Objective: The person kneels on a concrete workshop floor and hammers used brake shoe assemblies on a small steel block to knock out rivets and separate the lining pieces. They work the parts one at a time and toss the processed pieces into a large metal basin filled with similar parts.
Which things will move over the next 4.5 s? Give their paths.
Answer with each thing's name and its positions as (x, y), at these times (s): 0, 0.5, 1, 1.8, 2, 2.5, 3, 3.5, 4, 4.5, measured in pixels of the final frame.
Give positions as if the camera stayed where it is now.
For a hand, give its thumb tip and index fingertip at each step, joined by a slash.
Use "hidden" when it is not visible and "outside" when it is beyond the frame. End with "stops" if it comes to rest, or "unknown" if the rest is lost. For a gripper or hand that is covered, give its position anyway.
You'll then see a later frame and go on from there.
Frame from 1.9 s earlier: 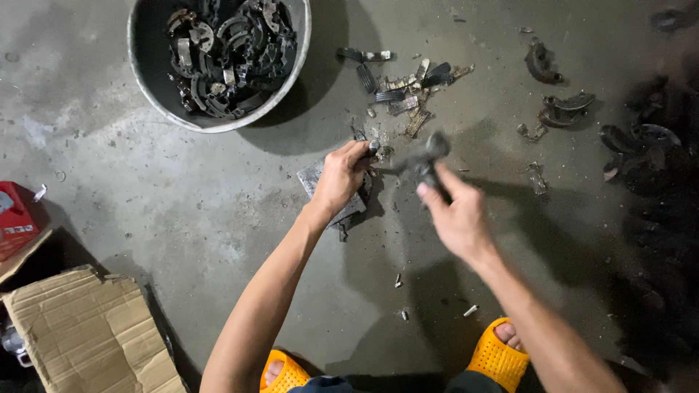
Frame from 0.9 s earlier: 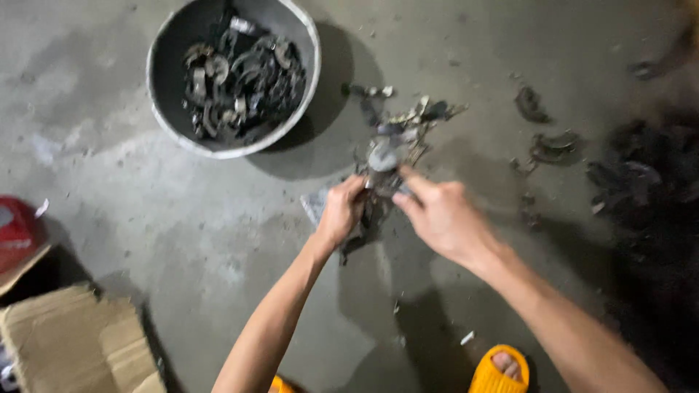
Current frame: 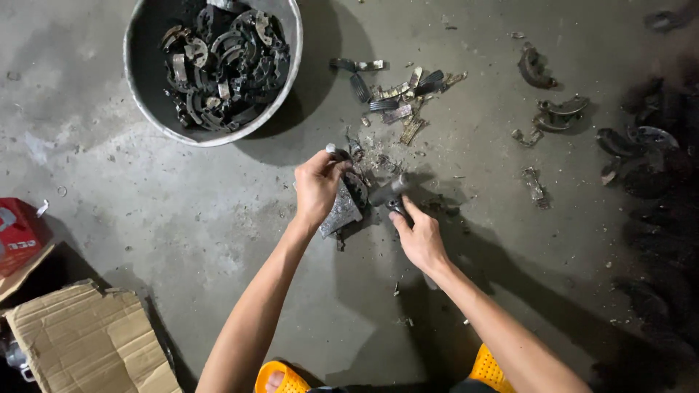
metal hammer: (396, 204) (395, 207) (376, 128) (409, 219) (422, 218) (430, 211) (415, 187) (458, 179) (474, 173) (474, 173)
steel chisel: (335, 154) (353, 155) (358, 153) (364, 172) (373, 174) (377, 179) (375, 185) (333, 162) (272, 168) (265, 190)
left hand: (351, 163)/(348, 161) (357, 166)/(358, 163) (362, 164)/(364, 156) (370, 182)/(369, 179) (371, 185)/(369, 185) (367, 190)/(382, 181) (372, 196)/(384, 185) (343, 170)/(344, 164) (283, 171)/(283, 165) (276, 197)/(276, 189)
right hand: (391, 215)/(400, 197) (388, 222)/(393, 200) (386, 155)/(387, 150) (406, 235)/(410, 215) (424, 232)/(430, 214) (427, 227)/(429, 207) (420, 208)/(421, 183) (453, 200)/(463, 171) (377, 159)/(370, 156) (367, 185)/(378, 167)

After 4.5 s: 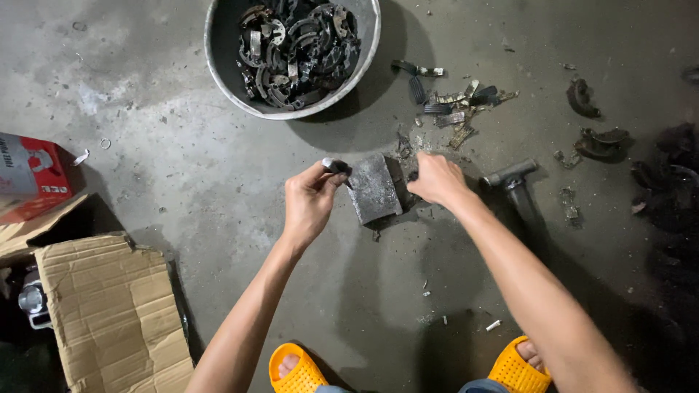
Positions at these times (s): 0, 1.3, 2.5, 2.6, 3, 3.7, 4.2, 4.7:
metal hammer: (516, 189) (511, 195) (486, 189) (510, 186) (502, 207) (487, 212) (499, 211) (493, 206)
steel chisel: (336, 168) (411, 168) (424, 193) (421, 190) (410, 185) (425, 191) (398, 145) (409, 147)
curved brake shoe with coppery patch: (413, 178) (444, 177) stops
left hand: (344, 176)/(348, 168) (421, 177)/(425, 174) (422, 195)/(437, 191) (421, 191)/(436, 187) (417, 187)/(425, 187) (423, 198)/(435, 192) (410, 150)/(412, 149) (419, 157)/(421, 157)
right hand: (408, 185)/(419, 169) (499, 214)/(520, 197) (482, 205)/(480, 189) (501, 200)/(493, 195) (491, 217)/(483, 214) (476, 220)/(480, 219) (488, 220)/(484, 223) (484, 215)/(481, 227)

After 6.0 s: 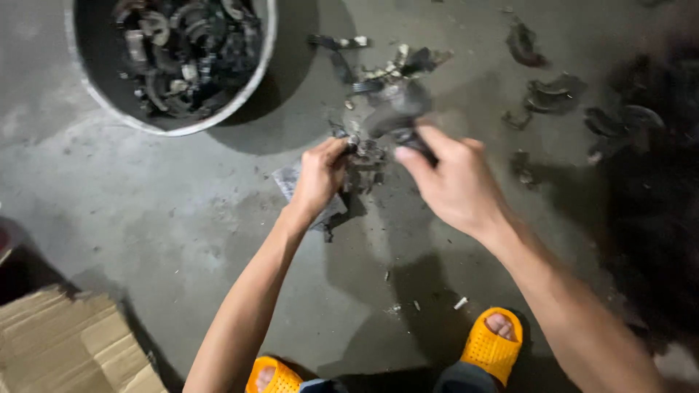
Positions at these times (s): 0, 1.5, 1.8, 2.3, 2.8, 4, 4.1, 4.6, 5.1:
metal hammer: (404, 131) (469, 154) (469, 154) (469, 154) (469, 154) (448, 199) (448, 208) (442, 212) (437, 178)
steel chisel: (349, 145) (374, 250) (374, 250) (374, 250) (387, 238) (359, 165) stops
curved brake shoe with coppery patch: (355, 175) (362, 180) (340, 217) (343, 225) (386, 162) (373, 181) stops
left hand: (348, 156)/(356, 150) (323, 225)/(322, 214) (349, 231)/(338, 209) (343, 234)/(335, 216) (372, 242)/(368, 241) (364, 176)/(365, 180) (365, 178)/(365, 180) (367, 182)/(370, 182) (361, 194)/(370, 182)
right hand: (399, 151)/(404, 153) (374, 180)/(379, 164) (364, 216)/(371, 195) (368, 225)/(368, 203) (382, 169)/(393, 160) (438, 213)/(442, 209) (435, 223)/(443, 228) (444, 227)/(443, 224) (430, 196)/(429, 186)

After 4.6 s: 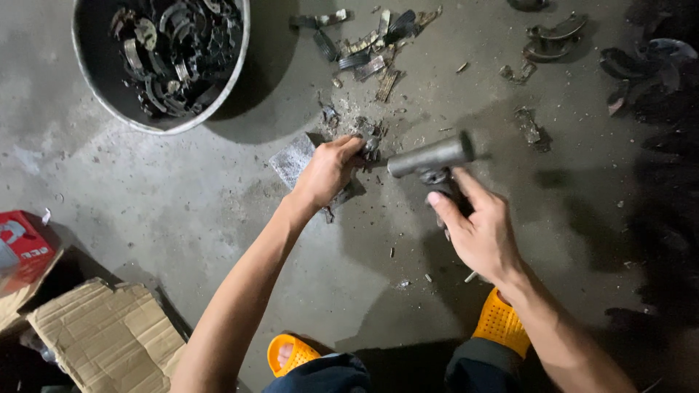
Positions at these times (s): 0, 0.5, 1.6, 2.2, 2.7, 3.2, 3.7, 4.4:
metal hammer: (438, 179) (421, 144) (462, 123) (458, 126) (460, 138) (446, 142) (460, 123) (464, 127)
steel chisel: (359, 148) (357, 148) (388, 192) stops
curved brake shoe with coppery patch: (369, 153) (369, 153) (362, 148) (310, 176) (247, 173) (84, 56) (110, 41) (110, 41)
left hand: (359, 158)/(362, 158) (354, 172)/(362, 158) (346, 157)/(349, 153) (320, 190)/(299, 182) (251, 188)/(240, 183) (79, 56)/(32, 60) (118, 73)/(92, 38) (290, 204)/(267, 144)
right hand: (434, 193)/(434, 191) (410, 161)/(408, 150) (460, 131)/(469, 119) (458, 134)/(469, 121) (459, 153)/(479, 146) (455, 152)/(478, 153) (469, 140)/(485, 138) (463, 137)/(479, 128)

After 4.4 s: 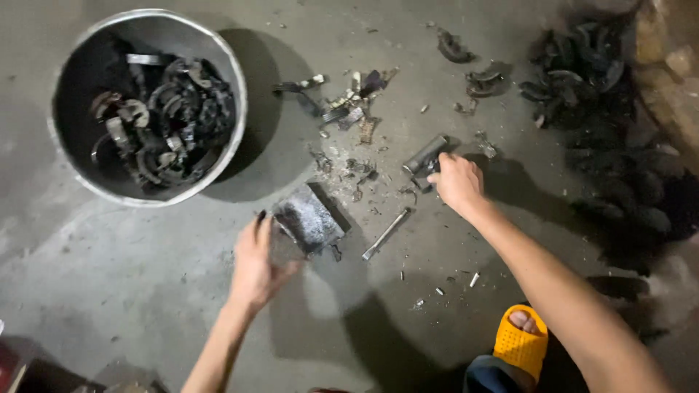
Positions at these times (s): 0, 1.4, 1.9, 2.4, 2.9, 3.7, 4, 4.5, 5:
metal hammer: (437, 169) (424, 166) (448, 159) (454, 228) stops
dark curved brake shoe: hidden hidden hidden (538, 101) (564, 112) (537, 163) (537, 163) (537, 163) (514, 169)
dark curved brake shoe: hidden hidden hidden hidden hidden hidden (546, 73) (513, 163) (511, 162)
left hand: (300, 266)/(273, 213) (346, 231)/(331, 170) (474, 136)/(481, 95) (528, 95)/(539, 73) (562, 117)/(569, 117) (448, 209)/(466, 189) (460, 241)/(469, 221) (491, 235)/(492, 217) (412, 209)/(415, 196)
right hand: (431, 177)/(442, 168) (428, 172)/(438, 156) (477, 183)/(481, 173) (496, 250)/(496, 249) (548, 207)/(544, 204) (594, 92)/(600, 105) (567, 61)/(578, 63) (543, 161)/(536, 152) (520, 179)/(530, 157)

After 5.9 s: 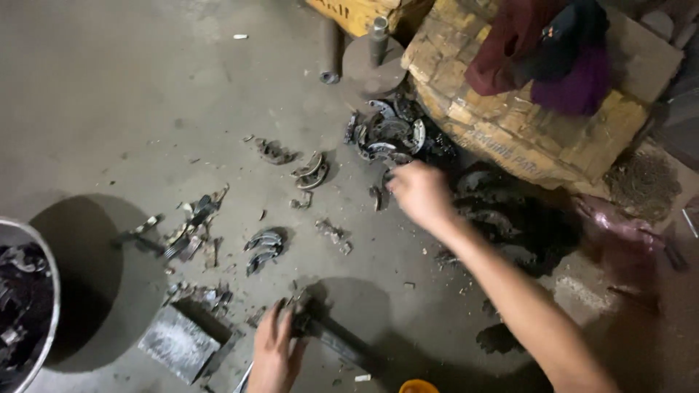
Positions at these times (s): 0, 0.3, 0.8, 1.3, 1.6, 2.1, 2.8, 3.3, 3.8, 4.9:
dark curved brake shoe: (262, 259) (262, 259) (262, 259) (262, 259) (262, 259) (262, 259) (262, 259) (262, 259) (285, 271) (281, 278)
curved brake shoe with black lining: hidden (422, 107) (442, 123) (384, 226) (363, 256) (327, 324) (291, 325) (275, 343) (248, 351) (261, 330)
left hand: (304, 342)/(292, 307) (300, 326)/(287, 296) (296, 323)/(289, 294) (310, 330)/(303, 304) (301, 348)/(295, 323) (319, 345)/(314, 341) (297, 371)/(288, 350) (273, 350)/(270, 342) (233, 356)/(238, 351) (240, 327)/(247, 324)
right hand: (394, 183)/(394, 172) (420, 116)/(422, 105) (447, 129)/(450, 114) (409, 230)/(406, 215) (387, 254)/(385, 246) (343, 315)/(346, 309) (296, 335)/(298, 315) (289, 335)/(285, 322) (286, 292)/(291, 275) (291, 291)/(281, 272)

